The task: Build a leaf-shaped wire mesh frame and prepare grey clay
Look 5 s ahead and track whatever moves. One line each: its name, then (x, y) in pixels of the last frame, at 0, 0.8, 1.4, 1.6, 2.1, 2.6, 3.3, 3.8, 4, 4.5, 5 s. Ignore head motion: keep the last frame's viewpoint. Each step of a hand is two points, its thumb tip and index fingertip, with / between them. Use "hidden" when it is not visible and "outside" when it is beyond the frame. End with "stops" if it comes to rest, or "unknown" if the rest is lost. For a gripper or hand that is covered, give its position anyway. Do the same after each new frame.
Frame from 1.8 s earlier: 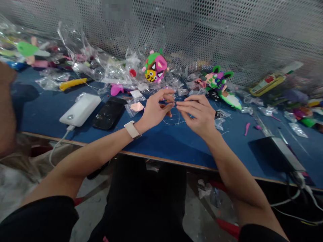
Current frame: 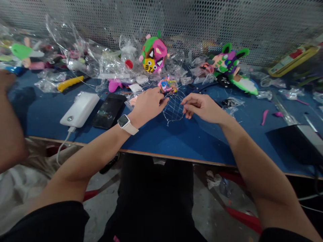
leaf-shaped wire mesh frame: (174, 108) (174, 110) (174, 111) (177, 113) (176, 116) (174, 108) (170, 111) (173, 115) (173, 116) (172, 113) (179, 66)
left hand: (167, 99)/(160, 107) (166, 104)/(169, 99) (172, 106)/(173, 104) (177, 107)/(179, 110) (180, 108)/(181, 110) (177, 95)/(179, 96) (181, 96)/(176, 104) (188, 105)/(173, 111) (186, 108)/(176, 113) (185, 108)/(175, 112) (181, 97)/(174, 98)
right hand: (181, 106)/(181, 106) (180, 112)/(182, 112) (180, 114)/(182, 112) (181, 113)/(182, 113) (189, 117)/(180, 115) (184, 108)/(179, 110) (181, 108)/(177, 107) (182, 107)/(181, 106) (183, 106)/(181, 108) (182, 104)/(179, 105) (179, 102)/(179, 100)

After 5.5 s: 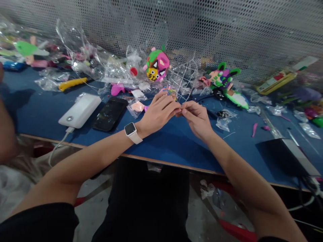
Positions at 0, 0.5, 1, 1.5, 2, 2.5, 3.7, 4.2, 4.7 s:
leaf-shaped wire mesh frame: (183, 79) (168, 86) (170, 92) (172, 94) (175, 99) (177, 98) (174, 95) (173, 93) (174, 95)
right hand: (181, 110)/(179, 110) (181, 108)/(181, 107) (181, 106)/(182, 107) (181, 105)/(180, 107) (183, 104)/(182, 106) (185, 105)/(184, 104) (181, 106)/(177, 107) (180, 105)/(178, 109) (177, 105)/(175, 109)

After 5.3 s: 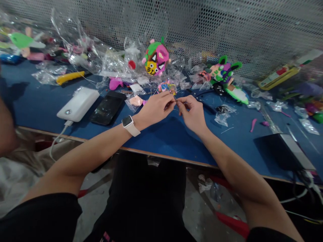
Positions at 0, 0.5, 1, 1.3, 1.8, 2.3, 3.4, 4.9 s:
leaf-shaped wire mesh frame: (171, 90) (172, 102) (174, 108) (176, 115) (172, 115) (173, 116) (172, 117) (171, 119)
left hand: (173, 103)/(172, 106) (175, 103)/(176, 105) (175, 99)/(179, 89) (179, 105)/(185, 102) (178, 100)/(180, 105) (179, 98)/(179, 100) (178, 104)/(176, 103) (176, 105)/(176, 102)
right hand: (174, 101)/(175, 104) (176, 102)/(178, 108) (182, 99)/(183, 106) (182, 99)/(185, 106) (181, 100)/(181, 106) (183, 100)/(181, 105) (182, 101)/(179, 101) (178, 112)/(180, 114)

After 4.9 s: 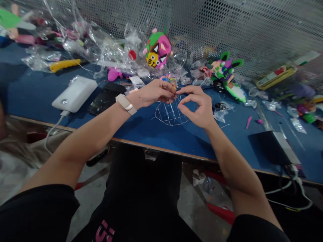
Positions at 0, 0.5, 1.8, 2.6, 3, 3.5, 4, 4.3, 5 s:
leaf-shaped wire mesh frame: (171, 112) (172, 116) (174, 120) (173, 118) (174, 117) (174, 114) (174, 113) (172, 114) (171, 113)
left hand: (176, 98)/(176, 96) (177, 101)/(176, 99) (179, 106)/(177, 102) (178, 106)/(176, 96) (178, 103)/(177, 95) (180, 99)/(181, 100) (178, 98)/(180, 101) (176, 98)/(176, 101) (174, 98)/(174, 99)
right hand: (178, 106)/(180, 108) (178, 109)/(176, 112) (178, 102)/(176, 104) (183, 109)/(186, 109) (185, 104)/(186, 107) (179, 101)/(189, 96) (181, 99)/(184, 98) (179, 97)/(180, 98) (181, 99)/(174, 99)

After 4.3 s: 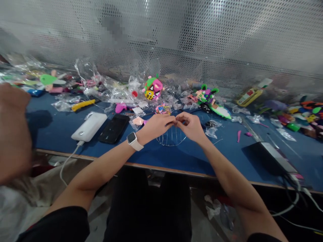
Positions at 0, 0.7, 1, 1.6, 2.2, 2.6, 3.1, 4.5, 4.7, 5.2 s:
left hand: (172, 122)/(172, 125) (170, 122)/(170, 123) (171, 124)/(172, 124) (172, 124)/(174, 125) (172, 122)/(173, 123) (172, 124)/(173, 126) (173, 124)/(174, 126) (171, 126)/(170, 130) stops
right hand: (174, 122)/(175, 122) (176, 122)/(171, 123) (176, 122)/(173, 126) (175, 123)/(173, 128) (175, 122)/(172, 121) (175, 123)/(175, 125) (176, 124)/(175, 125) (174, 127)/(172, 130) stops

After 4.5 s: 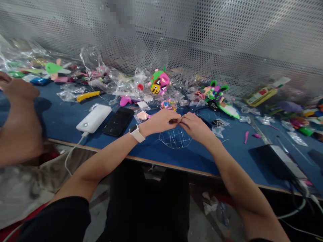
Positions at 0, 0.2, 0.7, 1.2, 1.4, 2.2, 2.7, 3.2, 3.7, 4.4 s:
leaf-shaped wire mesh frame: (175, 137) (175, 138) (174, 136) (176, 135) (178, 128) (180, 132) (181, 133) (179, 131) stops
left hand: (176, 122)/(175, 126) (176, 123)/(177, 127) (178, 123)/(176, 127) (180, 121)/(181, 124) (177, 120)/(180, 114) (174, 126)/(175, 125) (178, 140)/(175, 127) (176, 141)/(176, 125) (177, 135)/(177, 125) (132, 117)/(123, 108)
right hand: (179, 123)/(177, 126) (180, 122)/(178, 125) (180, 122)/(178, 126) (183, 120)/(183, 126) (186, 116)/(183, 119) (177, 124)/(179, 124) (184, 131)/(181, 126) (178, 142)/(178, 123) stops

